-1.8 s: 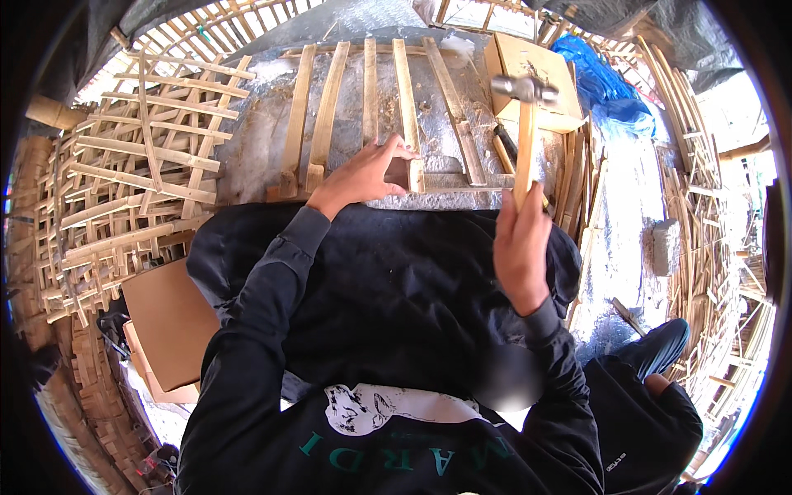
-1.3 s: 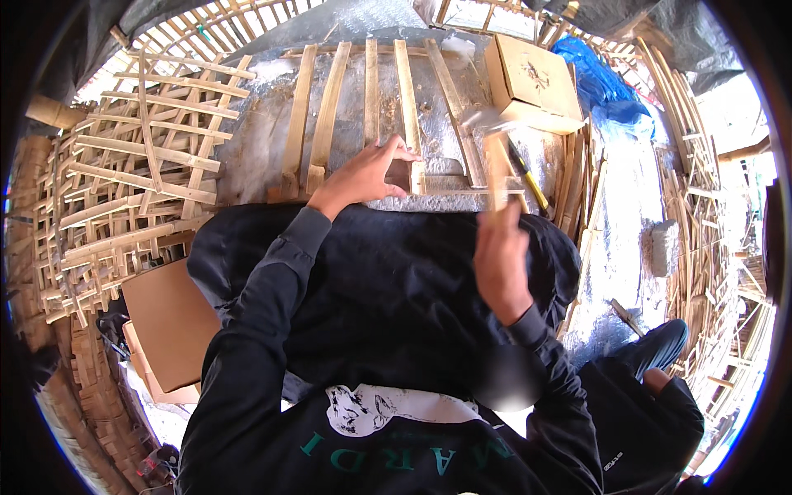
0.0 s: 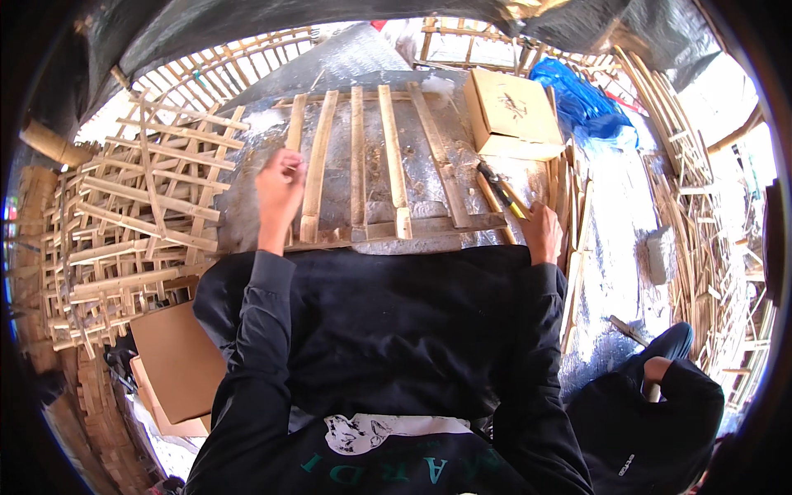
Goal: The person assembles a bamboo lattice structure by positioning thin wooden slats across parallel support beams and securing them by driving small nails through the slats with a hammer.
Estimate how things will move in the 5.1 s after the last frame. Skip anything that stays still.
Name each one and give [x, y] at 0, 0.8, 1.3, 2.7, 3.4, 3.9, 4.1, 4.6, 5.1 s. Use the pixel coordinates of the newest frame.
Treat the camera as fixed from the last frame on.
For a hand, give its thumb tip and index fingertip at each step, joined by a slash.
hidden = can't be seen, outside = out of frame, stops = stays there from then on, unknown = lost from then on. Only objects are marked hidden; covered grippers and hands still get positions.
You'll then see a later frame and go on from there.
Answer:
bamboo frame with five parallel slats: [359, 166] [356, 175] [361, 172] [382, 159] stops
left hand: [307, 171]/[300, 160] [295, 193]/[281, 199] [299, 190]/[285, 200] [324, 173]/[306, 188] [372, 229]/[378, 201] [374, 240]/[379, 217] [375, 239]/[379, 217] [376, 238]/[382, 209] [373, 238]/[381, 198]
right hand: [525, 219]/[531, 212] [524, 106]/[523, 107] [524, 108]/[527, 98] [471, 161]/[471, 158] [398, 209]/[398, 204] [396, 217]/[394, 212] stops

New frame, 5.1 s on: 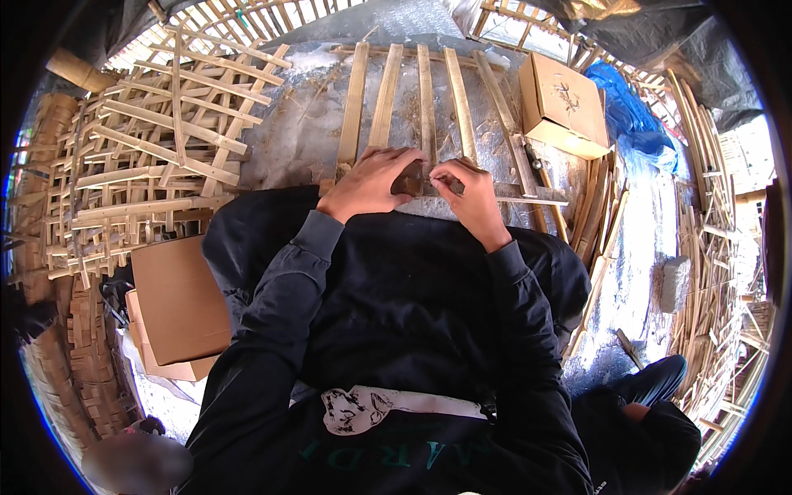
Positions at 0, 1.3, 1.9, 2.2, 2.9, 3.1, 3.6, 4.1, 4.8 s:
hammer with wooden handle: [549, 192] [549, 192] [549, 192] [549, 192] [591, 195] [613, 187] [491, 190] [488, 194] [478, 208]
small metal nail: [429, 178] [433, 181] [435, 181] [445, 182] [439, 180] stops
left hand: [408, 198]/[425, 158] [429, 186]/[428, 177] [430, 189]/[429, 178] [440, 186]/[439, 178] [436, 183]/[427, 164] [433, 183]/[423, 163] stops
right hand: [437, 183]/[437, 175] [434, 188]/[440, 160] [454, 188]/[459, 163] [575, 213]/[584, 208] [591, 205]/[589, 213] [607, 212]/[603, 213] [503, 241]/[510, 228] [499, 246]/[507, 228] [491, 257]/[498, 245]

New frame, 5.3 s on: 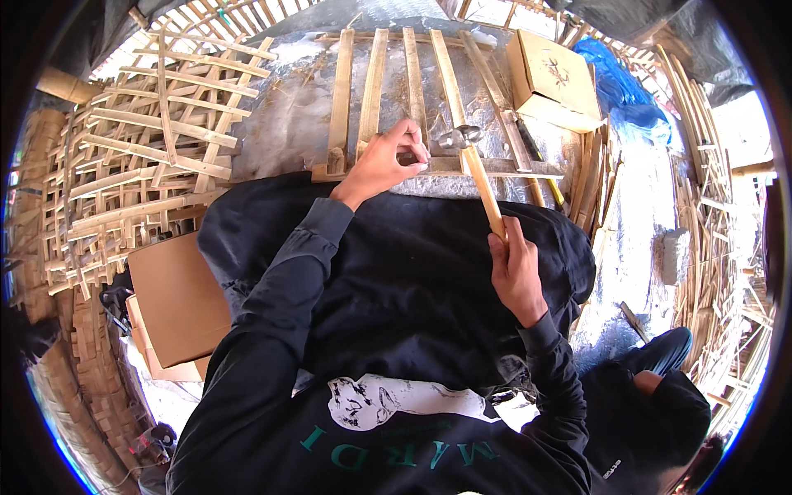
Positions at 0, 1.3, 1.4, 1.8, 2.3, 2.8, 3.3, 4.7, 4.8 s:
hammer with wooden handle: [483, 183] [468, 200] [466, 196] [458, 194] [460, 202] [457, 201] [485, 196] [481, 217] [486, 219]
left hand: [423, 167]/[416, 145] [420, 161]/[427, 150] [421, 160]/[426, 146] [423, 160]/[425, 140] [419, 159]/[425, 144] [418, 160]/[424, 144] [412, 184]/[420, 148] [371, 161]/[416, 145] [372, 161]/[417, 144]
right hand: [491, 235]/[498, 224] [483, 241]/[490, 229] [483, 240]/[490, 227] [480, 242]/[487, 229] [477, 240]/[484, 230] [480, 240]/[486, 230] [487, 238]/[495, 230] [473, 241]/[481, 232] [475, 240]/[483, 232]

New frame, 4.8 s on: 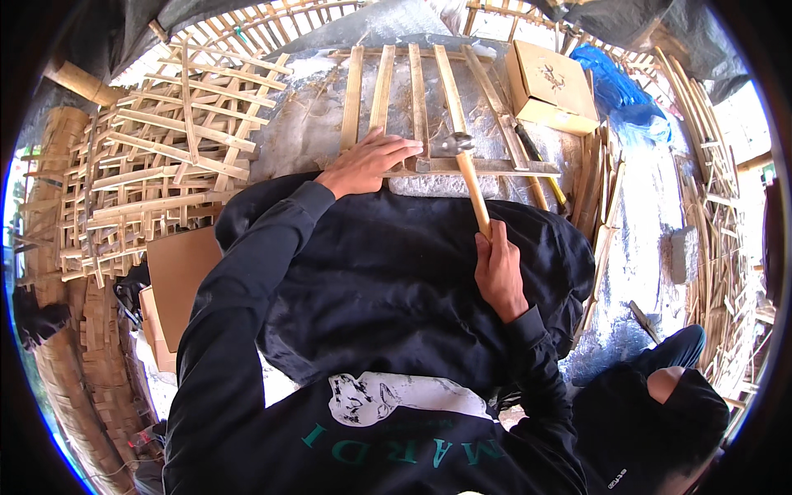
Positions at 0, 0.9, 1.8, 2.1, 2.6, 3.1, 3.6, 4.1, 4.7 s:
hammer with wooden handle: [473, 188] [474, 166] [452, 179] [465, 176] [444, 176] [465, 170] [484, 172] [444, 176] [489, 168]
bamboo frame with five parallel slats: [420, 109] [420, 95] stops
left hand: [380, 165]/[421, 149] [396, 159]/[427, 134] [389, 152]/[427, 134] stops
right hand: [477, 235]/[484, 227] [471, 212]/[480, 209] [456, 220]/[466, 218] [460, 220]/[468, 219] [453, 222]/[461, 217] [459, 217]/[469, 215] [462, 216]/[472, 217] [452, 219]/[463, 219] [469, 212]/[478, 214]

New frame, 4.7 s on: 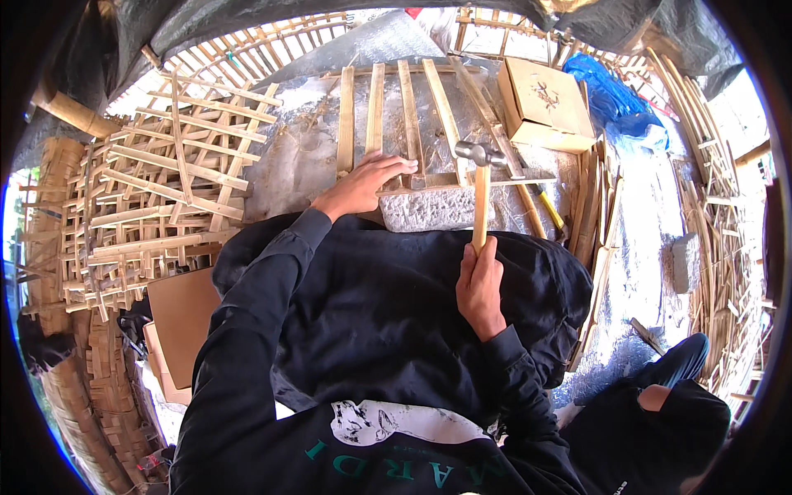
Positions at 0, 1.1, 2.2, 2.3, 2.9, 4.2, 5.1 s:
hammer with wooden handle: [481, 200] [483, 190] [445, 202] [486, 198] [431, 211] [449, 210] [451, 208]
right hand: [462, 247]/[471, 249] [466, 236]/[476, 238] [449, 243]/[461, 245] [463, 240]/[474, 242] [442, 249]/[454, 251] [450, 248]/[462, 252] [449, 251]/[461, 253]

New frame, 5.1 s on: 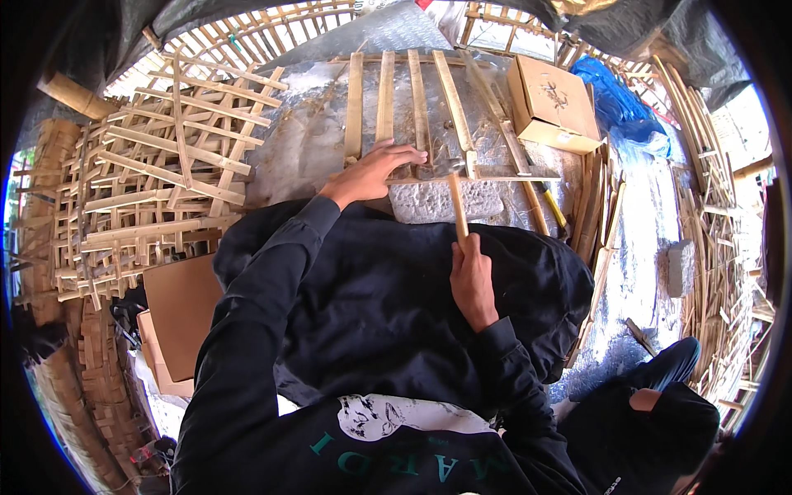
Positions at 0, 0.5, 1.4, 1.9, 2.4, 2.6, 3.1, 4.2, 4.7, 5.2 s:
hammer with wooden handle: [458, 202] [461, 199] [471, 189] [456, 192] [458, 198] [528, 160] [489, 159] [516, 154] [509, 157] [497, 153]
right hand: [455, 244]/[466, 247] [460, 238]/[470, 242] [465, 234]/[476, 241] [457, 236]/[467, 241] [459, 236]/[469, 240] [497, 209]/[507, 219] [469, 216]/[481, 222] [478, 209]/[490, 216] [482, 209]/[495, 219] [471, 213]/[485, 219]

